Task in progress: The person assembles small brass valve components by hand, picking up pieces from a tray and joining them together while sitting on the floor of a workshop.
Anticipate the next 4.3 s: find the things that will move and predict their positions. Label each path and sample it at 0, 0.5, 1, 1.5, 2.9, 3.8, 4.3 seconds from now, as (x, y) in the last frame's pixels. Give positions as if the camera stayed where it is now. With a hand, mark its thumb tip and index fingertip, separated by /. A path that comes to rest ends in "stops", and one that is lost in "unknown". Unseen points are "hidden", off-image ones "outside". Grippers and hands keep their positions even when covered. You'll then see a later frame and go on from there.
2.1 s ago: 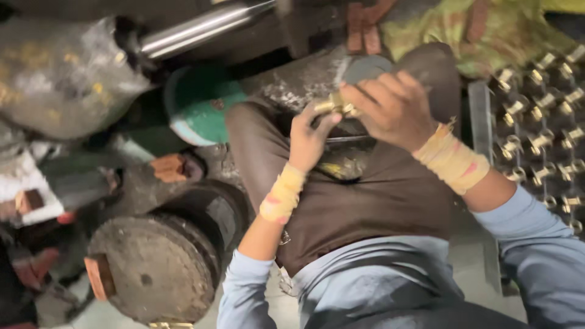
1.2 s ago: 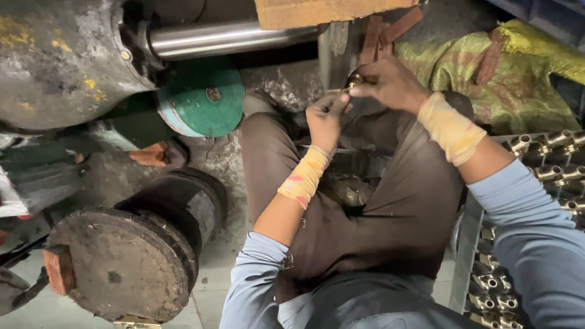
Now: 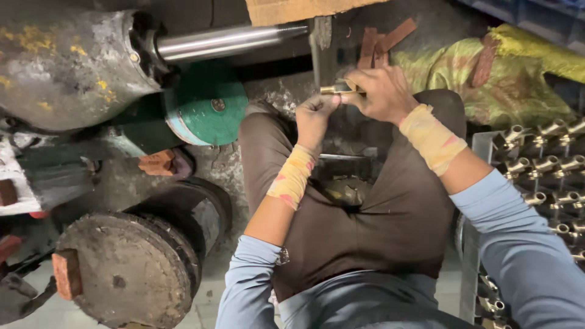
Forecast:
brass valve body: (339, 89) (344, 123) (541, 249) hidden hidden hidden hidden
brass valve body: hidden hidden hidden hidden (372, 172) (339, 112) (360, 215)
left hand: (337, 100)/(338, 102) (344, 134)/(338, 123) (460, 235)/(461, 220) (421, 194)/(411, 181) (357, 144)/(357, 132) (339, 118)/(345, 128) (357, 172)/(343, 178)
right hand: (340, 100)/(348, 82) (358, 126)/(353, 137) (506, 252)/(533, 234) (542, 277)/(564, 266) (375, 141)/(374, 123) (346, 108)/(359, 120) (366, 175)/(369, 152)

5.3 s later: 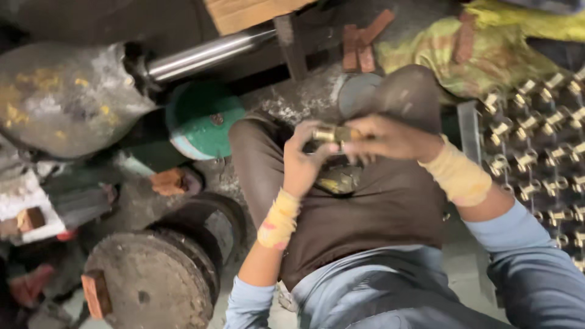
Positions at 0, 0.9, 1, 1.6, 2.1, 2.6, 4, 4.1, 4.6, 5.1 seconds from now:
brass valve body: (334, 135) outside outside stops
brass valve body: outside outside outside outside (440, 152) (313, 103) (348, 179) (346, 182) (314, 98) (315, 94)
left hand: (335, 144)/(324, 131) (399, 158)/(384, 153) (387, 147)/(373, 142) (332, 131)/(332, 128) (356, 168)/(354, 155) (323, 107)/(324, 103) (352, 188)/(340, 169) (355, 186)/(340, 173) (323, 107)/(323, 102) (318, 103)/(321, 107)
right hand: (347, 150)/(339, 147) (579, 248)/outside (575, 246)/outside outside (422, 161)/(431, 135) (332, 109)/(320, 94) (357, 199)/(348, 156) (358, 186)/(357, 149) (325, 102)/(320, 81) (321, 95)/(331, 90)

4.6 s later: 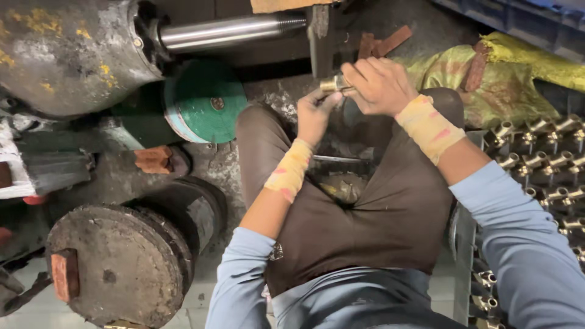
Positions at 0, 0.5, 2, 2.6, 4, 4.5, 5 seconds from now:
brass valve body: (336, 84) (334, 85) outside outside stops
brass valve body: outside outside outside outside (346, 84) (347, 90) (369, 157)
left hand: (340, 96)/(340, 91) (333, 92)/(335, 96) (375, 151)/(370, 155) (367, 139)/(365, 143) (343, 92)/(345, 89) (342, 90)/(344, 94) (356, 164)/(360, 143)
right hand: (345, 91)/(346, 68) (339, 84)/(348, 80) outside outside (352, 81)/(356, 67) (350, 86)/(367, 85) (378, 175)/(378, 144)

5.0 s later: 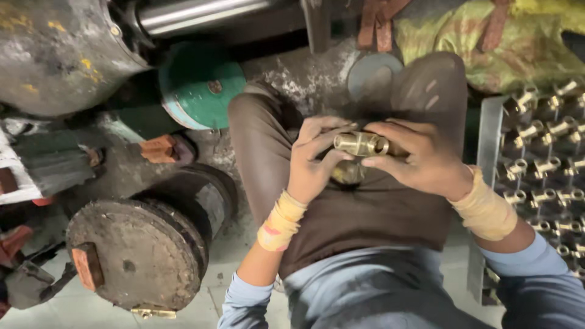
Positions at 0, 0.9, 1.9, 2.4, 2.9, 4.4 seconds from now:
brass valve body: (360, 143) (336, 49) (406, 150) outside outside hidden
left hand: (346, 152)/(349, 131) (340, 62)/(340, 59) (404, 159)/(398, 139) (418, 124)/(411, 115) (390, 106)/(369, 94) (349, 138)/(344, 125)
right hand: (369, 162)/(369, 130) (341, 56)/(349, 30) (405, 183)/(409, 151) outside outside (367, 127)/(367, 104)

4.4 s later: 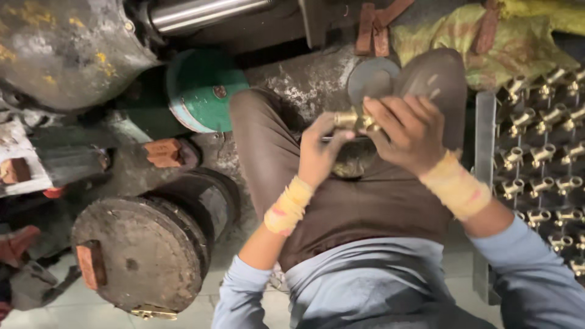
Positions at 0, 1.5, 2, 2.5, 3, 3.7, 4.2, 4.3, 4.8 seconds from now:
brass valve body: (355, 120) (358, 122) (347, 125) (336, 49) (339, 62) (392, 138) (570, 272) (562, 295) (507, 274)
left hand: (352, 135)/(348, 123) (349, 133)/(348, 109) (359, 136)/(343, 123) (338, 63)/(337, 63) (333, 65)/(332, 67) (397, 145)/(390, 125) (446, 168)/(444, 161) (431, 165)/(431, 156) (409, 140)/(406, 131)
right hand: (369, 123)/(368, 101) (365, 143)/(368, 111) (361, 130)/(367, 106) (341, 57)/(346, 34) (340, 53)/(341, 55) (404, 152)/(388, 141) (544, 270)/(571, 267) (542, 288)/(570, 289) (523, 285)/(547, 279)

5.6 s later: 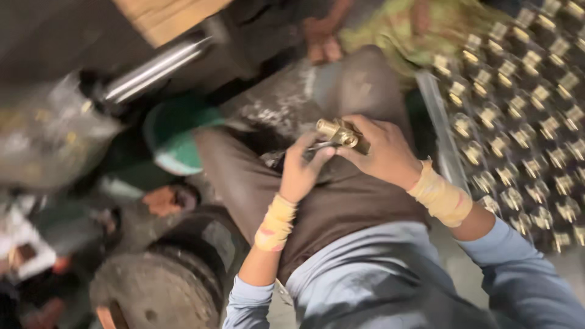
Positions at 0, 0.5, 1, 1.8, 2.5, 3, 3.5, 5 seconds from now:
brass valve body: (338, 133) (274, 78) (276, 76) (299, 150) (272, 68) (283, 84) (317, 136) (541, 219)
left hand: (333, 147)/(327, 132) (281, 85)/(284, 78) (278, 85)/(284, 87) (292, 160)/(281, 133) (275, 78)/(276, 76) (274, 82)/(277, 85) (317, 145)/(306, 124) (331, 121)/(329, 128)
right hand: (341, 147)/(344, 121) (280, 78)/(264, 61) (274, 79)/(280, 66) (300, 162)/(300, 160) (274, 74)/(271, 53) (276, 77)/(285, 75) (320, 142)/(315, 141) (584, 209)/outside

